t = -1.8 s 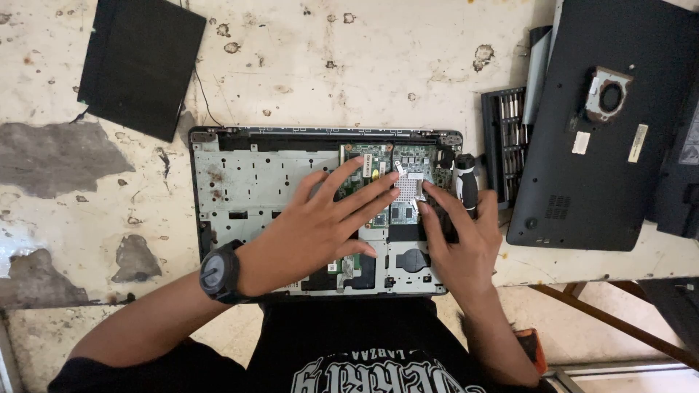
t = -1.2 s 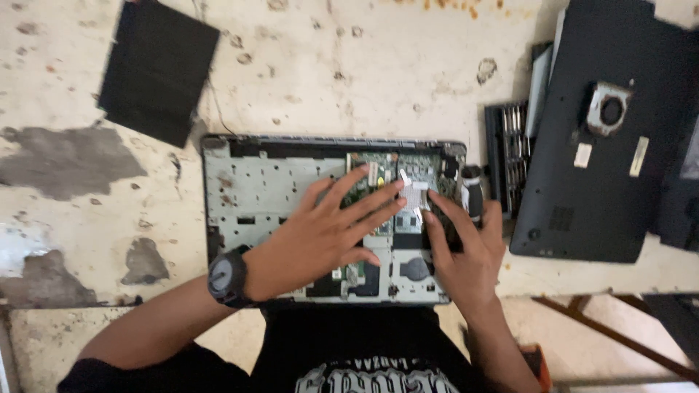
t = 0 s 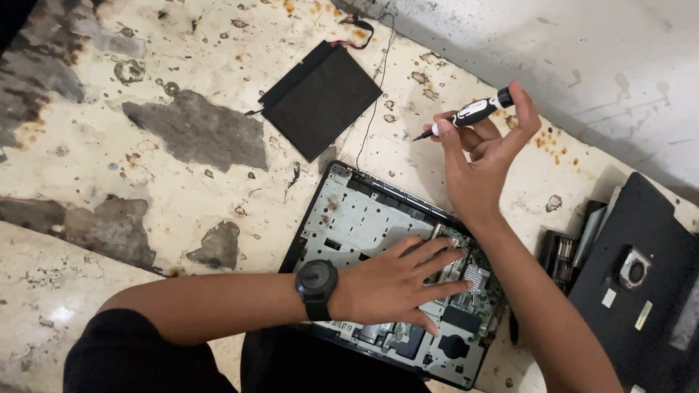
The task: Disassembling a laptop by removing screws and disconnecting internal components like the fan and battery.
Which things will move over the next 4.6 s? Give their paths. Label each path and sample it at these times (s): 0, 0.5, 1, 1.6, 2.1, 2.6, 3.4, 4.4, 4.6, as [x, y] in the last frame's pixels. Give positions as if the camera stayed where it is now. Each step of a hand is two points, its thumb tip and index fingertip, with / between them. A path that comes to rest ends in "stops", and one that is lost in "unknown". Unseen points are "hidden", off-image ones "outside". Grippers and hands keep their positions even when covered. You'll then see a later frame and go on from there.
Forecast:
black and white screwdriver: [472, 114] [458, 117] [478, 120] [491, 124] [514, 128] [510, 130] [503, 146] [604, 222] [571, 247]
left hand: [436, 334]/[471, 280] [435, 333]/[470, 279] [436, 333]/[469, 281] [435, 332]/[469, 281] [440, 190]/[442, 150] [446, 181]/[443, 176] [409, 153]/[421, 148] [435, 175]/[458, 167] [471, 258]/[493, 238]
right hand: [443, 120]/[508, 89] [432, 124]/[491, 95] [450, 127]/[511, 91] [461, 129]/[526, 95] [493, 136]/[541, 102] [485, 138]/[541, 100] [475, 152]/[538, 121] [573, 213]/[681, 217] [549, 249]/[623, 241]

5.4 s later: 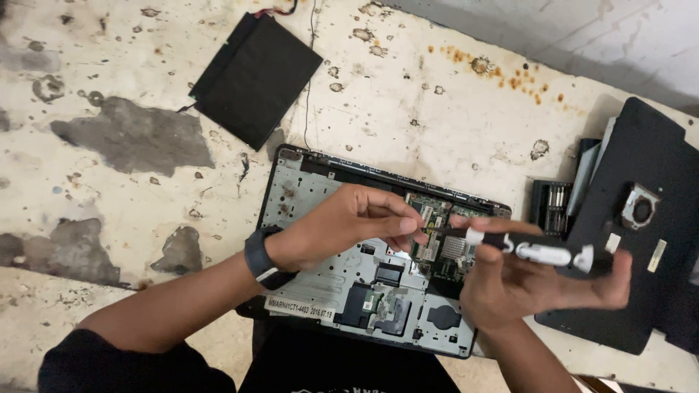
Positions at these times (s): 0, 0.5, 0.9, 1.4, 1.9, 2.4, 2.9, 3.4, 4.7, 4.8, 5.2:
black and white screwdriver: [530, 250] [514, 258] [480, 290] [542, 283] [568, 308] [536, 297] [518, 296] [513, 288] [507, 297] stops
left hand: [412, 225]/[425, 229] [410, 226]/[424, 230] [410, 222]/[426, 225] [407, 211]/[428, 197] [422, 308]/[468, 257] [427, 305]/[465, 250] [423, 301]/[462, 248] stops
right hand: [492, 237]/[610, 263] [472, 241]/[584, 280] [426, 273]/[452, 240] [577, 303]/[495, 245] [537, 294]/[627, 323] [515, 285]/[582, 316] [492, 282]/[557, 320] [477, 291]/[551, 303] [491, 296]/[538, 317] [479, 287]/[546, 327] [491, 295]/[544, 320]

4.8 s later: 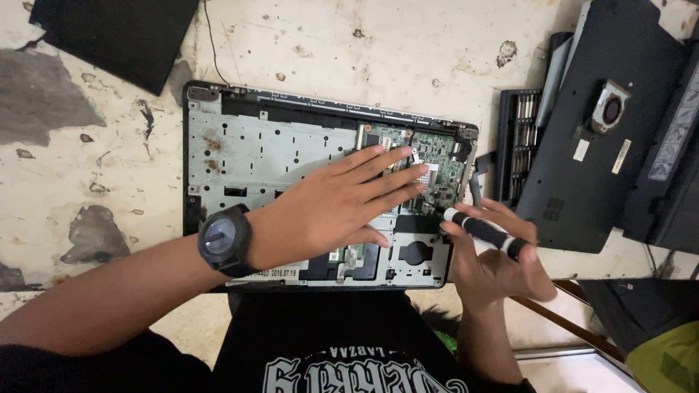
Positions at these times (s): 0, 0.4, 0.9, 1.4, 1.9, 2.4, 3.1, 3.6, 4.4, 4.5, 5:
black and white screwdriver: [483, 230] [480, 230] [480, 227] [478, 228] [478, 227] [484, 231] [497, 239] [498, 241] [504, 237] [504, 238] [558, 293]
left hand: [389, 247]/[426, 184] [389, 247]/[426, 184] [389, 245]/[426, 186] [388, 245]/[426, 183] [389, 245]/[426, 183] [393, 244]/[431, 185] [400, 247]/[432, 208] [302, 21]/[299, 31] outside [384, 68]/[388, 67] [437, 211]/[447, 164]
right hand: [449, 221]/[524, 256] [462, 229]/[522, 249] [461, 231]/[519, 244] [458, 242]/[520, 249] [448, 221]/[516, 249] [473, 226]/[530, 251] [462, 225]/[537, 253] [462, 232]/[541, 256] [465, 230]/[548, 250] [464, 234]/[547, 250] [494, 247]/[639, 348]

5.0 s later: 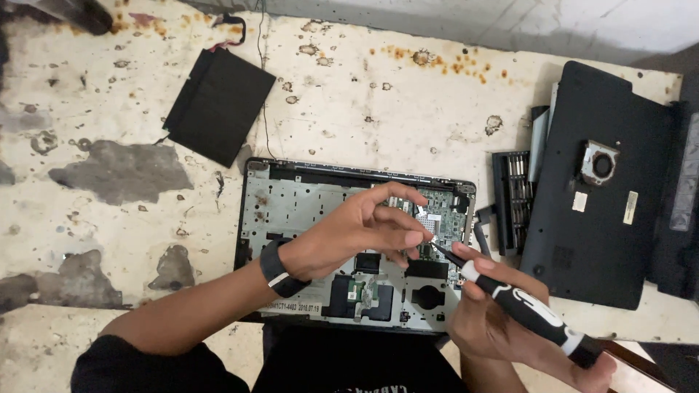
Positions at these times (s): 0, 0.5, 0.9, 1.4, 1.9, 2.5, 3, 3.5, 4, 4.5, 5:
black and white screwdriver: [526, 312] [512, 302] [499, 299] [530, 306] [466, 207] [452, 203] [430, 197] [434, 201] [433, 201] stops
left hand: [415, 240]/[428, 207] [409, 236]/[422, 209] [408, 236]/[418, 211] [407, 232]/[424, 201] [402, 311]/[425, 241] stops
right hand: [479, 277]/[583, 351] [469, 274]/[567, 351] [454, 268]/[461, 266] [484, 266]/[588, 365] [444, 202]/[497, 212] [434, 197]/[476, 203] [417, 203]/[446, 190] [424, 209]/[455, 203] [423, 209]/[454, 200] [429, 212]/[458, 201] [430, 209]/[449, 207]

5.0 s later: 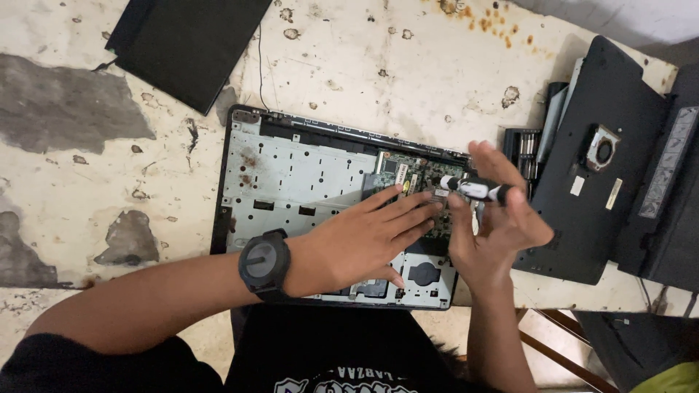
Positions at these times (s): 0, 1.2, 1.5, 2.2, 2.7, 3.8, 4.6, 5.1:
black and white screwdriver: [474, 190] [480, 182] [477, 182] [481, 186] [552, 303] [490, 290] [485, 272] [505, 281]
left hand: [405, 288]/[429, 221] [406, 289]/[433, 220] [406, 288]/[433, 220] [405, 285]/[434, 222] [420, 300]/[467, 246] [251, 309]/[222, 253] [256, 296]/[223, 243] outside
right hand: [460, 191]/[512, 196] [455, 191]/[523, 184] [456, 186]/[508, 182] [466, 187]/[520, 194] [523, 309]/[633, 313] [433, 313]/[460, 284] [440, 297]/[453, 265] [478, 300]/[476, 272]

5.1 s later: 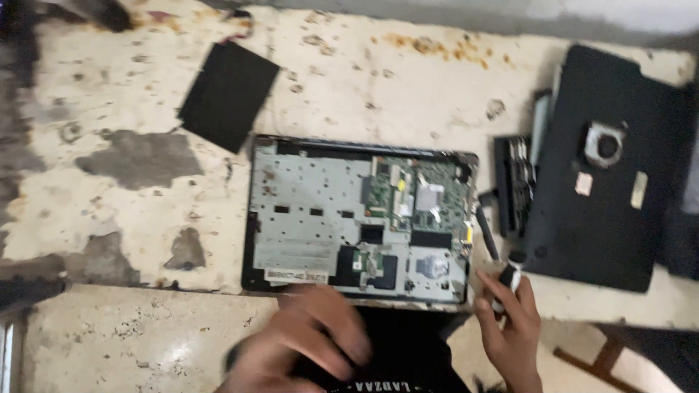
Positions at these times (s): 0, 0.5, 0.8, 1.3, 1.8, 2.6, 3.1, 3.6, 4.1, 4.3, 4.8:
black and white screwdriver: [509, 279] [510, 281] [533, 291] [524, 280] [524, 280] [550, 289] [493, 294] [416, 240] [409, 235] [410, 229] [353, 212]
flat black laptop battery: [229, 96] [229, 96] [229, 96] [229, 96] [231, 92] [162, 116] [297, 271] [302, 256] [294, 252] [288, 248] [295, 247]
left hand: [321, 392]/[341, 371] outside [317, 271]/[321, 275] [214, 129]/[185, 99] [246, 122]/[188, 82] [138, 118]/[108, 107] [281, 263]/[295, 245] [291, 248]/[306, 226] [263, 245]/[268, 218] [241, 280]/[221, 227] [245, 280]/[232, 237]
right hand: [482, 300]/[480, 273] [479, 299]/[482, 274] [504, 306]/[502, 284] [501, 294]/[491, 280] [500, 286]/[490, 282] [513, 291]/[518, 278] [436, 288]/[449, 257] [370, 256]/[371, 251] [369, 253]/[373, 253] [360, 253]/[369, 256] [312, 252]/[326, 204]

